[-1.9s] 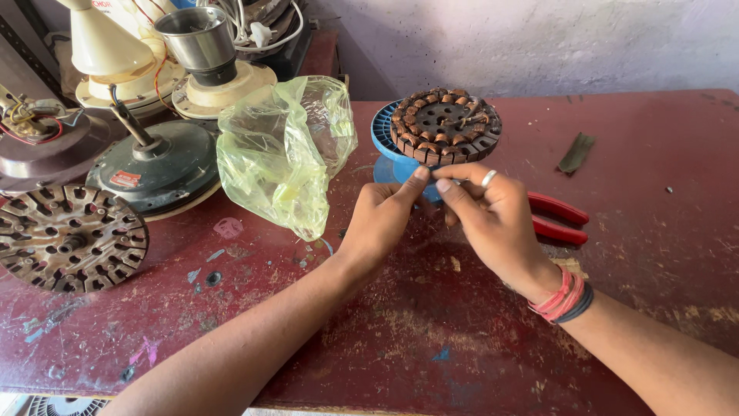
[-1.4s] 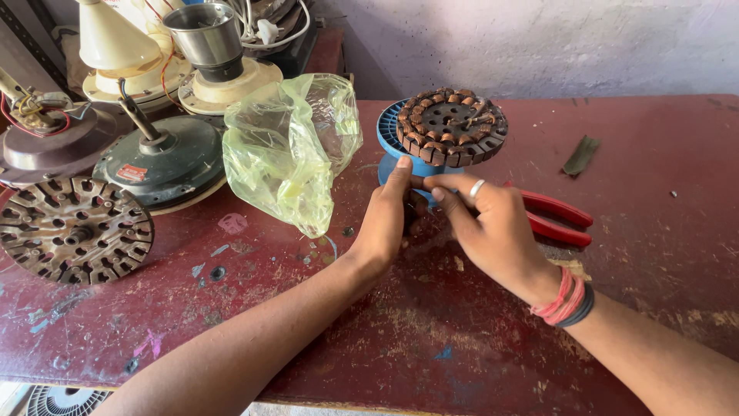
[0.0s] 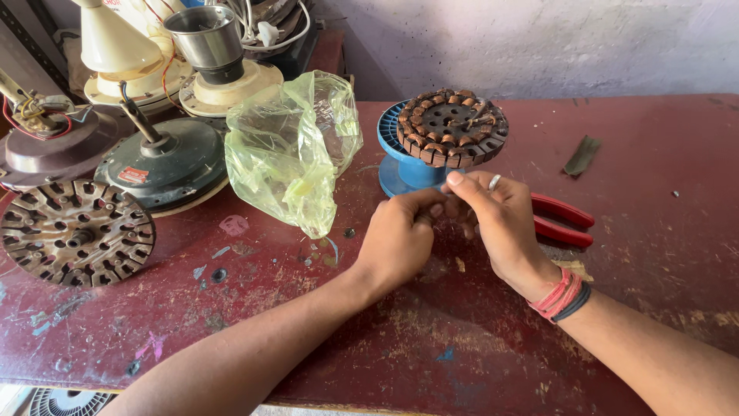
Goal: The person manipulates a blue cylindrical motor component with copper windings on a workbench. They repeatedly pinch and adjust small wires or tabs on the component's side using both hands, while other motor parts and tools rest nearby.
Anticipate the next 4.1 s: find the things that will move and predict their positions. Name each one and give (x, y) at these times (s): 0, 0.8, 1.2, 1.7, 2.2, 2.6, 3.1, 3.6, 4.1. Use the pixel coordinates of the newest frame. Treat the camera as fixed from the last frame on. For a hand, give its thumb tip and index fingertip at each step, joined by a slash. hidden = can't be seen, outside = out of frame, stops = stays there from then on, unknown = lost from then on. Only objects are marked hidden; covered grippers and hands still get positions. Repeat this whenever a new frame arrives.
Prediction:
left hand: (422, 209)/(446, 196) (430, 224)/(442, 230) (429, 207)/(436, 225) (442, 185)/(432, 203) (461, 215)/(468, 234) (431, 176)/(438, 215) (443, 193)/(443, 209) (447, 197)/(457, 213) (451, 193)/(452, 227)
right hand: (457, 181)/(448, 196) (461, 184)/(453, 182) (474, 183)/(466, 174) (432, 234)/(426, 230) (460, 182)/(462, 191) (461, 186)/(454, 175) (453, 191)/(450, 201) (476, 176)/(474, 181) (488, 167)/(483, 170)

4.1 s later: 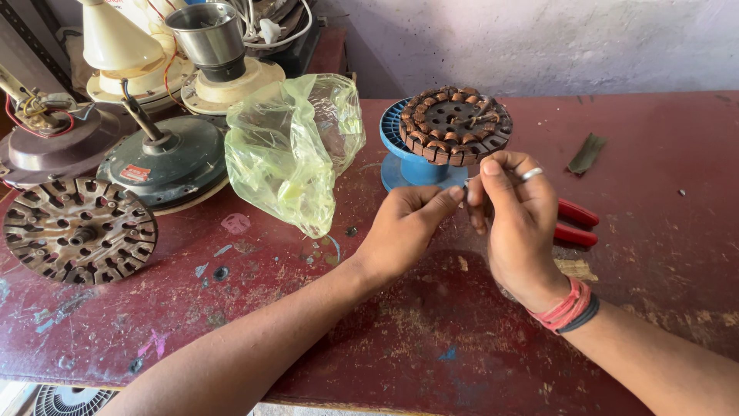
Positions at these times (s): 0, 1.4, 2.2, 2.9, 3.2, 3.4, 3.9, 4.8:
left hand: (454, 192)/(455, 226) (414, 168)/(431, 170) (454, 218)/(464, 219) (443, 212)/(456, 213) (457, 218)/(466, 222) (434, 204)/(449, 211) (443, 191)/(456, 212) (440, 216)/(423, 229)
right hand: (491, 165)/(486, 168) (448, 210)/(438, 209) (494, 167)/(485, 165) (495, 167)/(486, 166) (516, 151)/(507, 157) (462, 188)/(454, 191) (446, 224)/(445, 222) (489, 179)/(479, 188)

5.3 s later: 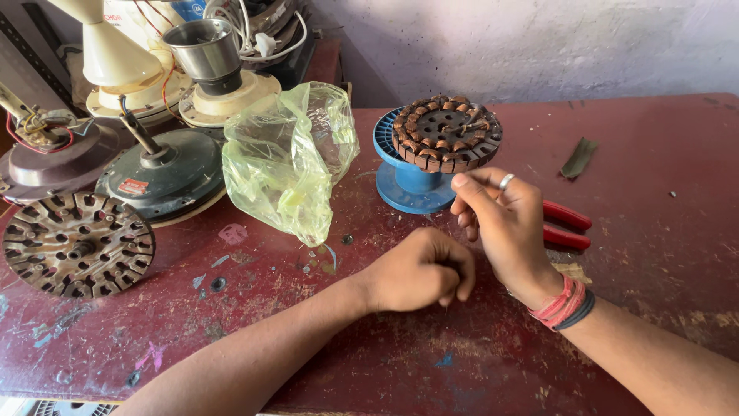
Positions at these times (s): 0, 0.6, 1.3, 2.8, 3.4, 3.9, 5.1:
small bundle of thin dark copper wire: hidden hidden (407, 233) (409, 229) hidden hidden (396, 209)
left hand: (450, 284)/(460, 297) (444, 207)/(447, 211) (410, 209)/(419, 219) (418, 206)/(447, 212) (382, 157)/(375, 195) (402, 148)/(411, 187) (388, 168)/(403, 194)
right hand: (460, 180)/(452, 189) (502, 164)/(485, 173) (455, 205)/(443, 226) (413, 262)/(418, 257) (407, 257)/(407, 248) (403, 286)/(410, 278) (435, 202)/(429, 206)

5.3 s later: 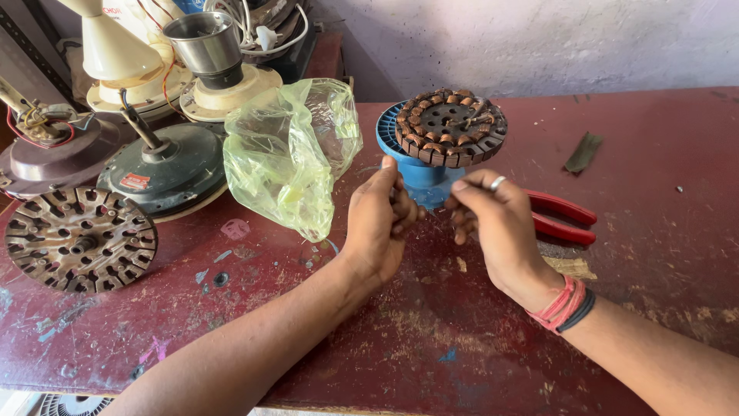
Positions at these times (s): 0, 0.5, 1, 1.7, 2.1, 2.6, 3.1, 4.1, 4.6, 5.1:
left hand: (385, 157)/(396, 187) (431, 174)/(444, 181) (440, 181)/(438, 218) (408, 178)/(415, 209) (415, 181)/(432, 206) (412, 176)/(427, 211) (415, 174)/(403, 216) (420, 201)/(431, 222) (439, 234)/(429, 247) (459, 280)/(430, 270)
right hand: (461, 190)/(453, 196) (471, 181)/(459, 185) (465, 183)/(456, 191) (415, 250)/(407, 232) (413, 253)/(406, 244) (413, 266)/(417, 255) (446, 191)/(442, 208) (440, 205)/(427, 195) (437, 204)/(435, 174) (461, 191)/(453, 183)

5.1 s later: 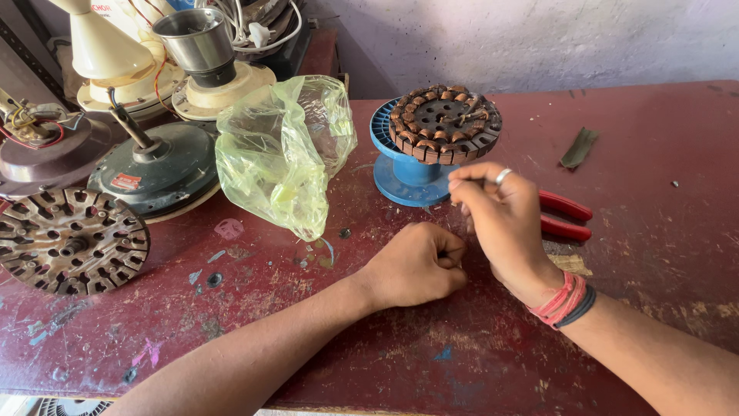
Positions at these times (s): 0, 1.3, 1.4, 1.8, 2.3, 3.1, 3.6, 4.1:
small bundle of thin dark copper wire: hidden hidden hidden hidden (404, 227) (407, 216) (410, 209) (377, 209)
left hand: (456, 277)/(426, 267) (461, 199)/(428, 247) (453, 198)/(422, 241) (409, 201)/(394, 204) (416, 203)/(421, 215) (436, 189)/(429, 217) (405, 212)/(391, 207) (377, 196)/(371, 184)
right hand: (457, 188)/(449, 180) (493, 164)/(489, 166) (498, 162)/(493, 163) (437, 209)/(432, 212) (451, 190)/(436, 199) (474, 183)/(480, 180) (444, 188)/(440, 185) (440, 193)/(436, 196)

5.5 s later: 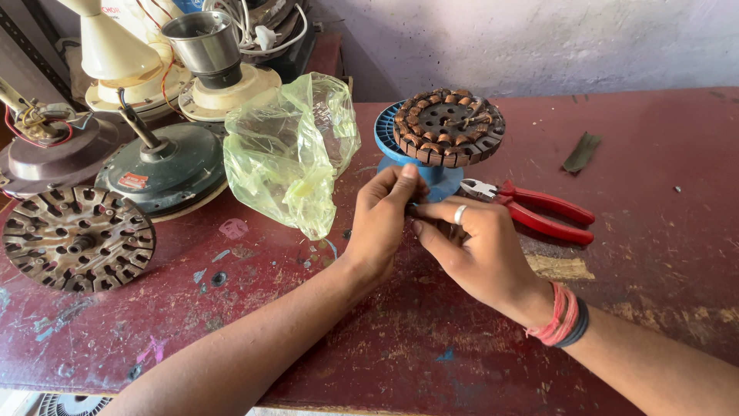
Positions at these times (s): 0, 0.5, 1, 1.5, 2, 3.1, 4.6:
small bundle of thin dark copper wire: (411, 209) (405, 206) (399, 204) (393, 201) hidden (398, 207) hidden
left hand: (409, 167)/(421, 190) (438, 222)/(453, 233) (433, 217)/(444, 230) (383, 169)/(391, 180) (412, 163)/(430, 177) (403, 176)/(394, 183) (371, 158)/(372, 178)
right hand: (421, 227)/(415, 212) (457, 187)/(455, 193) (483, 180)/(480, 181) (462, 199)/(449, 206) (472, 178)/(458, 184) (446, 199)/(434, 205) (439, 200)/(436, 207)

